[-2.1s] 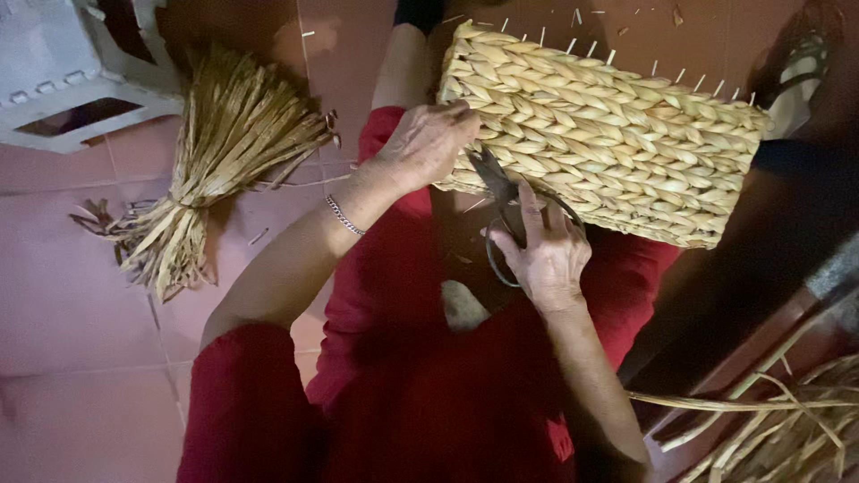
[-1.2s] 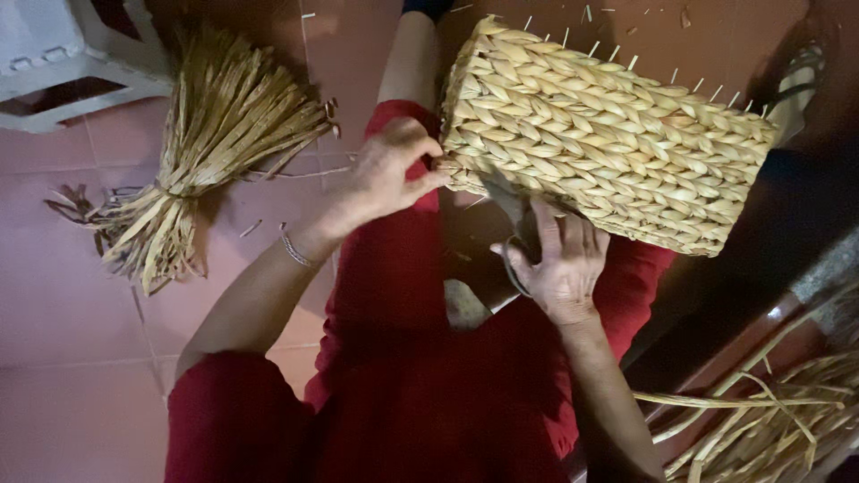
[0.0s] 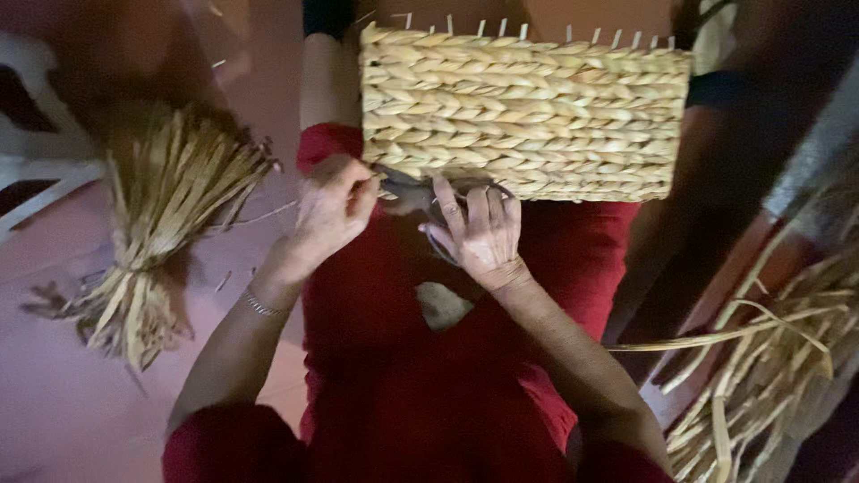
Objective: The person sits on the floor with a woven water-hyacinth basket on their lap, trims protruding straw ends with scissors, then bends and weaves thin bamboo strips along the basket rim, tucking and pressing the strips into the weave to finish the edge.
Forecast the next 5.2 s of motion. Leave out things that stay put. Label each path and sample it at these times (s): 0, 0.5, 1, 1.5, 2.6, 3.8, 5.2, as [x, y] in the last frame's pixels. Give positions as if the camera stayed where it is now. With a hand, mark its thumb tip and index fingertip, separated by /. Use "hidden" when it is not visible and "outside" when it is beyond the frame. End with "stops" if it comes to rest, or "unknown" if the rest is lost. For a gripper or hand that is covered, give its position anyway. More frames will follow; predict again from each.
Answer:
woven water-hyacinth basket: [523, 115] [524, 119] [513, 120] [506, 177] [517, 200] [489, 177] [495, 182]
black metal scissors: [429, 201] [457, 199] hidden hidden [699, 425] stops
left hand: [374, 178]/[365, 178] [309, 152]/[301, 113] [407, 84]/[353, 46] [399, 155]/[359, 112] [418, 146]/[382, 90] [576, 213]/[616, 188] [543, 194]/[595, 175]
right hand: [427, 229]/[438, 179] [451, 234]/[479, 185] [735, 325]/[768, 328] [749, 383]/[765, 396] [634, 195]/[662, 166] [630, 185]/[659, 173] [590, 201]/[593, 178]

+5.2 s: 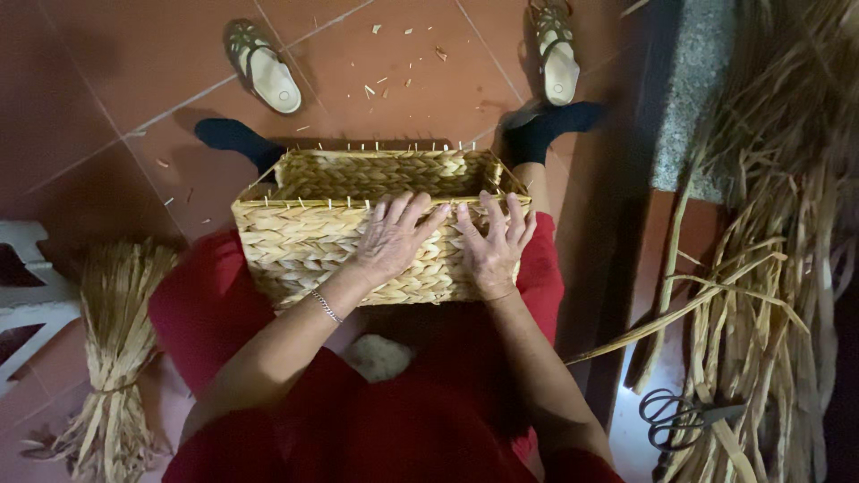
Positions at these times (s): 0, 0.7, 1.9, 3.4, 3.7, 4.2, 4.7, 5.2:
left hand: [424, 227]/[455, 198] [417, 245]/[426, 206] [410, 230]/[411, 194] [354, 223]/[364, 194] [355, 247]/[364, 204] [322, 220]/[326, 180] [294, 218]/[285, 187] [306, 234]/[308, 189]
right hand: [467, 221]/[456, 202] [458, 229]/[450, 202] [441, 234]/[421, 203] [397, 239]/[379, 210] [393, 235]/[368, 210] [387, 248]/[366, 202] [376, 231]/[357, 202] [374, 233]/[343, 205]

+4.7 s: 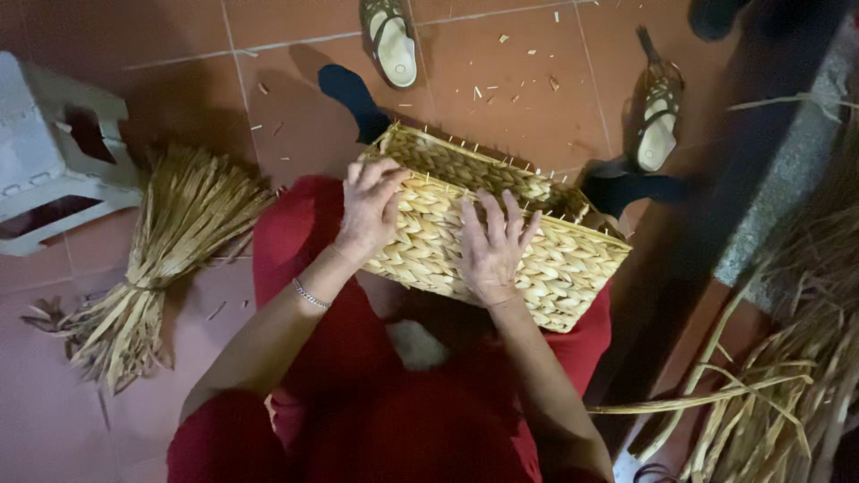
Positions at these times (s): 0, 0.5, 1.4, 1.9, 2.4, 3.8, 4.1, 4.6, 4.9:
woven water-hyacinth basket: [486, 228] [487, 227] [483, 233] [488, 233] [476, 228] [501, 272] [488, 294] [483, 287] [482, 301]
left hand: [403, 190]/[414, 160] [406, 208]/[426, 168] [442, 224]/[444, 169] [408, 201]/[419, 179] [360, 147]/[352, 146] [424, 246]/[425, 237] [408, 246]/[409, 238] [404, 255]/[406, 250] [396, 276]/[400, 259]
right hand: [466, 228]/[466, 196] [465, 230]/[454, 194] [461, 222]/[446, 182] [468, 228]/[457, 197] [605, 261]/[618, 245] [387, 356]/[423, 310] [438, 320]/[454, 295] [410, 304]/[417, 271] [405, 318]/[408, 292]

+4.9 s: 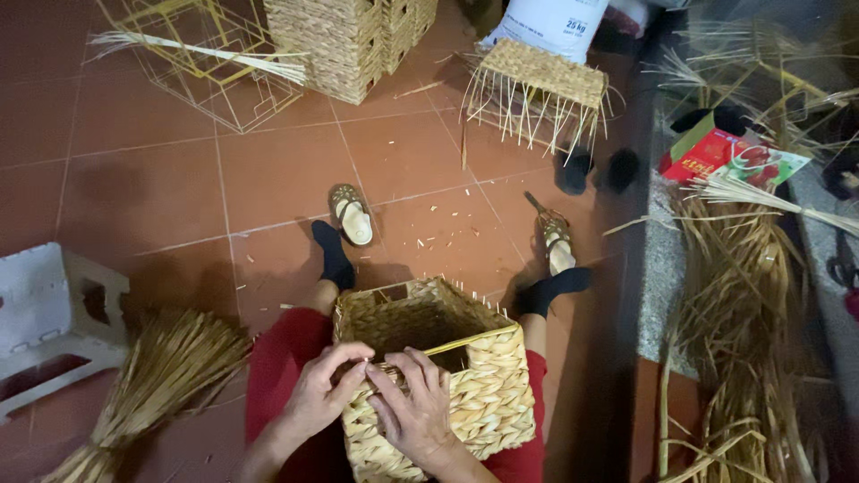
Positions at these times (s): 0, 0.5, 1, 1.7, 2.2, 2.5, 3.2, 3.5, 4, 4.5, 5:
woven water-hyacinth basket: [435, 376] [436, 378] [437, 379] [433, 382] [435, 381] [433, 378] [439, 366] [439, 359] [442, 349] [442, 351] [449, 352]
left hand: [362, 368]/[364, 352] [353, 391]/[356, 371] [352, 402]/[352, 389] [355, 384]/[359, 369] [358, 375]/[358, 372] [375, 361]/[370, 359] [395, 344]/[380, 360] [393, 329]/[381, 336] [388, 304]/[381, 317] [380, 312]/[365, 327] [395, 318]/[377, 336]
right hand: [372, 401]/[371, 368] [371, 407]/[364, 381] [375, 410]/[365, 388] [371, 406]/[360, 381] [381, 414]/[371, 387] [457, 382]/[469, 362] [523, 342]/[534, 323] [517, 323]/[532, 309] [510, 307]/[528, 289] [513, 324]/[512, 307] [532, 333]/[526, 321]

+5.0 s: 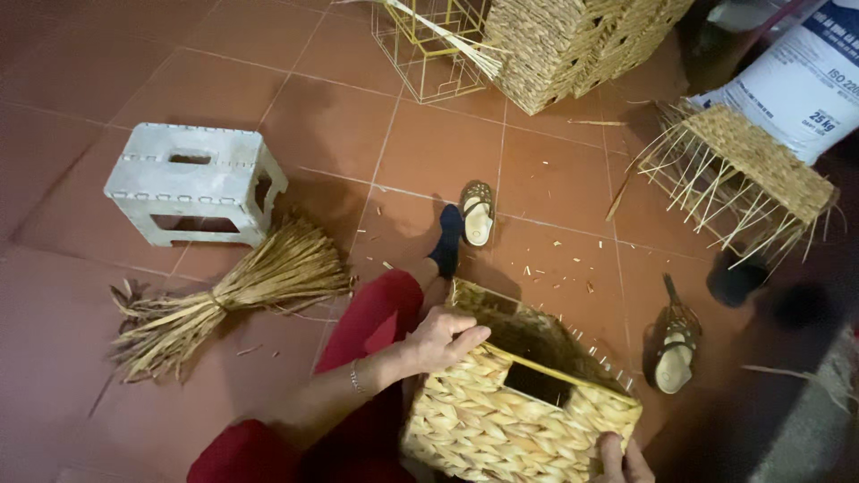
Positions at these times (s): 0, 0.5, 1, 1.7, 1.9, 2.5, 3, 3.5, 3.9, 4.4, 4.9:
woven water-hyacinth basket: [518, 392] [511, 375] stops
left hand: [488, 332]/[463, 339] [472, 327]/[450, 332] [473, 323]/[449, 329] [474, 317]/[457, 325] [474, 322]/[455, 330] [474, 325]/[453, 333] [471, 324]/[452, 332] [474, 324]/[455, 331] [473, 322]/[454, 330] [474, 321]/[456, 332] [476, 315]/[461, 324]
right hand: [611, 425]/[609, 407] [614, 411]/[604, 393] [602, 388]/[582, 375] [615, 384]/[590, 402] [615, 388]/[594, 394] [614, 385]/[591, 390] [614, 390]/[598, 387] [614, 388]/[600, 381] [614, 387]/[599, 380] [611, 388]/[598, 384] [608, 380]/[595, 377]

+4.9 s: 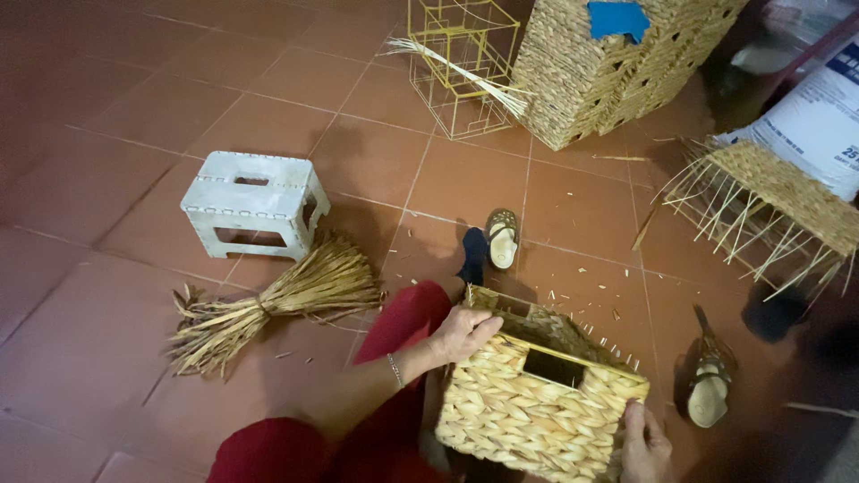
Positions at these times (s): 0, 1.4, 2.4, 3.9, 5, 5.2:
thick dried water-hyacinth stalk: hidden outside outside outside [410, 305] [390, 308]
left hand: [501, 321]/[486, 330] [498, 328]/[496, 324] [483, 292]/[476, 293] [483, 295]/[481, 289] [420, 314]/[430, 314] [413, 326]/[424, 322]
right hand: [633, 392]/[619, 391] [621, 403]/[608, 398] [662, 442]/[665, 432] outside [547, 372]/[554, 352] [537, 347]/[548, 323]

